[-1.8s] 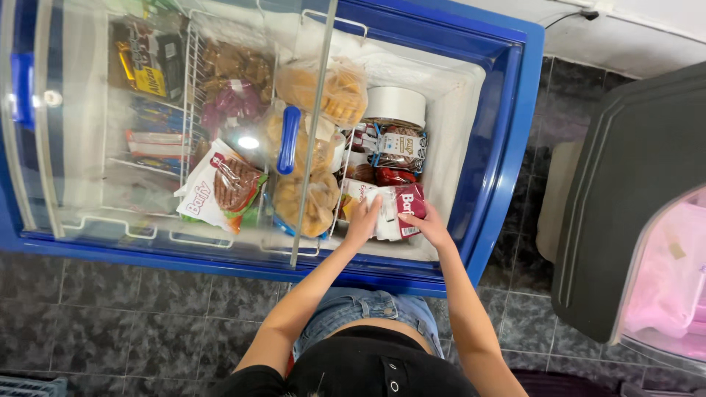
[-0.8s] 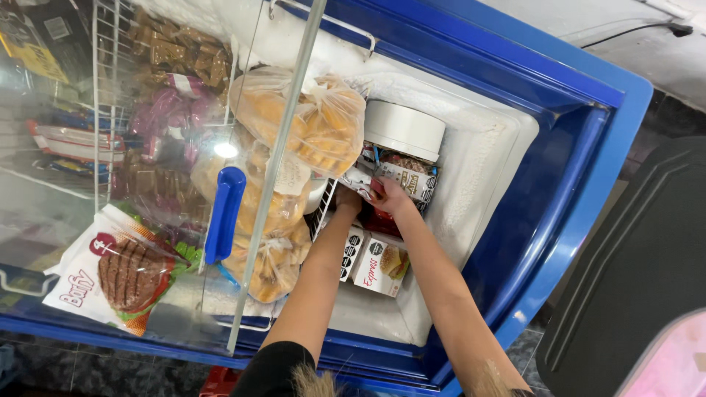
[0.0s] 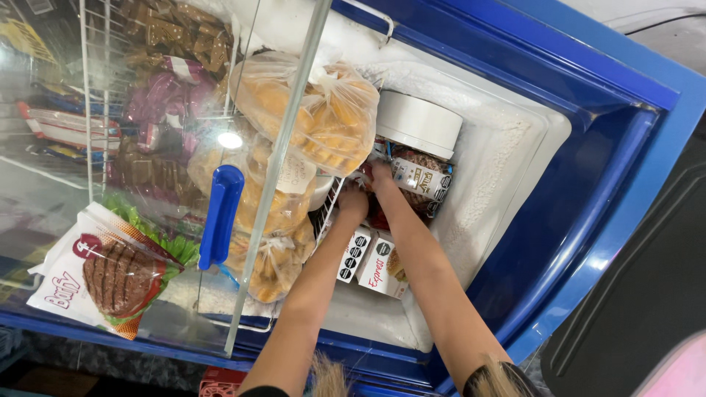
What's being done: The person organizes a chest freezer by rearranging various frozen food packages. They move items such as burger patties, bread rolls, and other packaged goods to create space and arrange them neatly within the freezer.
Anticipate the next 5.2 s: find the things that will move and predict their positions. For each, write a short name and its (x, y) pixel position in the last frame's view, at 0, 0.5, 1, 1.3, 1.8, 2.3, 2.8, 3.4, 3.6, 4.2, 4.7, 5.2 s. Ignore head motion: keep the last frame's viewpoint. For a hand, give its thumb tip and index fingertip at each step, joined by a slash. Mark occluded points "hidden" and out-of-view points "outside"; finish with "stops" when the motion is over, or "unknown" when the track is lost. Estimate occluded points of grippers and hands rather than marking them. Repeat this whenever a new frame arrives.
white and maroon Barfy burger packet: (362, 176) (368, 174) (369, 165) (370, 168) (350, 196) (350, 196) (350, 196) (350, 196) (350, 196) (350, 196) hidden hidden
Barfy packet with burger patty picture: (106, 271) (106, 271) (106, 271) (106, 271) (106, 271) (109, 269) (121, 257) (123, 269) (212, 285) (400, 224) (361, 199) (360, 196)
left hand: (365, 203)/(364, 194) (353, 200)/(356, 170) (361, 183)/(349, 164) (376, 207)/(370, 182) (310, 347)/(319, 331) (121, 314)/(77, 296) (104, 281)/(75, 261) (91, 304)/(69, 284) (153, 344)/(126, 311) (314, 355)/(322, 343) (309, 348)/(314, 342) (305, 346)/(310, 344)
right hand: (367, 151)/(368, 160) (367, 185)/(368, 160) (364, 168)/(361, 164) (371, 181)/(367, 163) (380, 300)/(391, 279) (213, 274)/(205, 245) (113, 287)/(159, 212) (125, 305)/(135, 248) (233, 300)/(247, 258) (408, 236)/(427, 231) (359, 195)/(374, 193) (358, 198)/(376, 197)

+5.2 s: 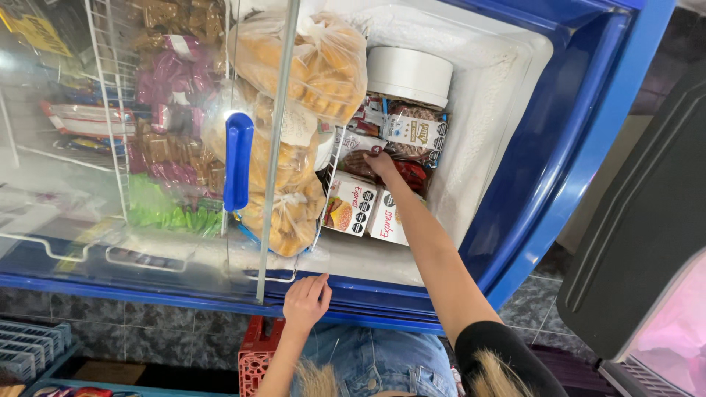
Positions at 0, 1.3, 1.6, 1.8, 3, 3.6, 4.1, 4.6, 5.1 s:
left hand: (324, 285)/(329, 282) (331, 284)/(323, 281) (344, 284)/(344, 272) (364, 291)/(347, 299) (393, 89)/(388, 104) (390, 88)/(388, 97) (411, 96)/(409, 101) (412, 124)/(416, 90) (330, 282)/(332, 268)
right hand: (356, 156)/(374, 155) (390, 213)/(400, 227) (344, 295)/(334, 287) (362, 291)/(332, 292) (423, 244)/(414, 240) (416, 234)/(409, 229) (417, 239)/(412, 233) (419, 243)/(414, 235) (381, 158)/(377, 154)

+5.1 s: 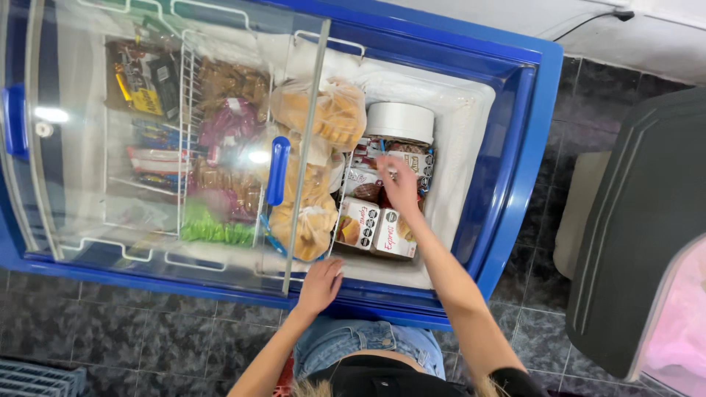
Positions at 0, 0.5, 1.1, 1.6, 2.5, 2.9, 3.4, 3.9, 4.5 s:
clear bag of breaded patties: (319, 111) (310, 116) (320, 124) (378, 159) (375, 171) (368, 173) stops
clear bag of breaded food with white label: (298, 165) (298, 165) (298, 165) (298, 165) (298, 165) (298, 165) (286, 164) (301, 163) (377, 212)
left hand: (343, 279)/(345, 267) (314, 287)/(316, 278) (316, 290)/(320, 281) (319, 291)/(325, 285) (321, 289)/(327, 284) (319, 291)/(324, 285) (316, 292)/(321, 286) (314, 294)/(320, 289) (322, 292)/(328, 289)
right hand: (379, 169)/(376, 167) (315, 102)/(325, 90) (326, 111)/(349, 123) (394, 145)/(395, 153) (385, 167)/(389, 171) (304, 167)/(304, 155) (274, 154)/(270, 140) (300, 171)/(310, 159) (395, 207)/(402, 195)

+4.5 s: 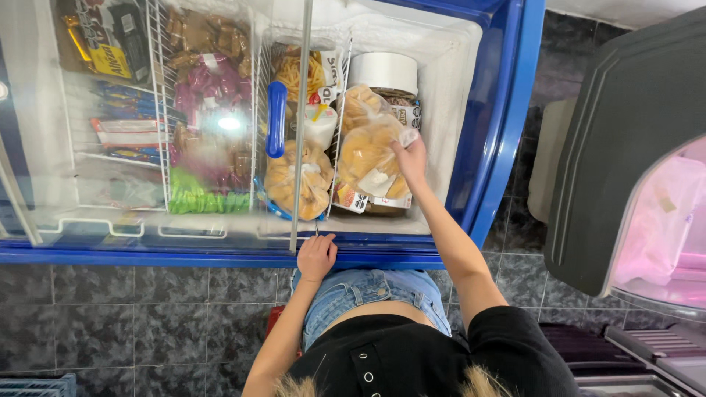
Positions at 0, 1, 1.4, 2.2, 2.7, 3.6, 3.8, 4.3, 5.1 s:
clear bag of breaded food with white label: (374, 160) (405, 125) stops
knotted clear bag of nuggets: (299, 181) (299, 181) (299, 181) (299, 180) (306, 182) (392, 202) (397, 203) (401, 202) (395, 194)
left hand: (332, 242)/(337, 239) (334, 239)/(339, 238) (334, 240)/(339, 239) (337, 240)/(340, 239) (337, 242)/(341, 240) (374, 220)/(359, 198) (361, 198)/(355, 200) (336, 186)/(352, 201) (388, 209)/(364, 191)
right hand: (395, 149)/(401, 136) (420, 119)/(432, 117) (343, 172)/(343, 165) (294, 184)/(300, 167) (308, 197)/(307, 183) (400, 209)/(405, 209) (411, 208)/(416, 210) (414, 204)/(421, 206) (389, 221)/(389, 195)

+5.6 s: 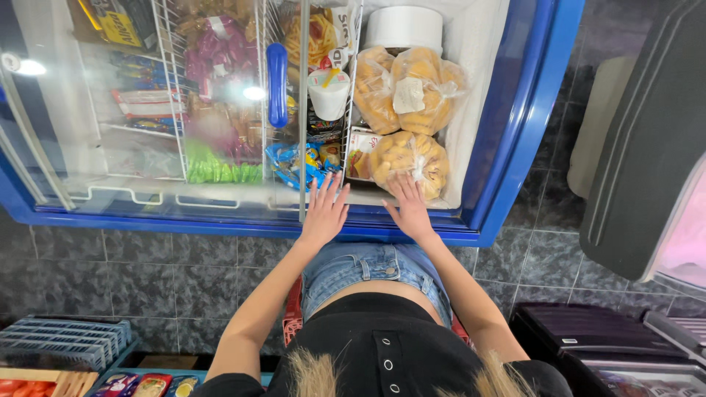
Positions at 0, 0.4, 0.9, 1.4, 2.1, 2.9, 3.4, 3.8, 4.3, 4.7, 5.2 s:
white tub with yellow spoon on lid: (329, 93) (329, 93) (329, 93) (329, 93) (326, 93) (358, 183) (256, 197) (180, 154) stops
left hand: (349, 208)/(351, 190) (301, 203)/(303, 181) (302, 202)/(297, 178) (300, 222)/(285, 199) (298, 218)/(288, 193) (334, 234)/(315, 203) (289, 201)/(217, 206) (219, 155)/(139, 175) (226, 156)/(135, 187) (268, 201)/(236, 196) (284, 204)/(263, 192)
right hand: (383, 207)/(387, 184) (386, 206)/(392, 193) (394, 201)/(396, 195) (335, 161)/(336, 144) (313, 102)/(336, 68) (347, 215)/(368, 167) (355, 218)/(368, 176) (368, 212)/(364, 196) (354, 215)/(347, 203) (327, 93)/(328, 94) (320, 38)/(330, 49)

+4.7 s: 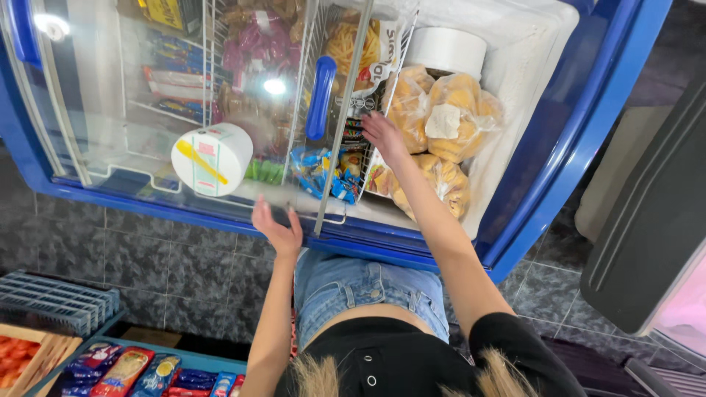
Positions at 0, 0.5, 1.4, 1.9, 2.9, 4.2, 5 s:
Simplot french fries bag: (360, 53) (358, 39) (483, 180) (475, 197) (470, 192) stops
black box with colorful print: (353, 121) (353, 121) (353, 121) (353, 121) (356, 116) (450, 78) (485, 52)
left hand: (294, 211)/(264, 204) (308, 215)/(290, 201) (402, 227)/(403, 202) (420, 234)/(442, 209) (374, 242)/(376, 227) (371, 247)/(372, 236) (363, 230)/(364, 219)
right hand: (370, 111)/(368, 111) (370, 53)/(376, 64) (512, 192)/(525, 187) (486, 220)/(530, 211) (355, 122)/(360, 94) (472, 83)/(494, 81) (520, 61)/(537, 62)

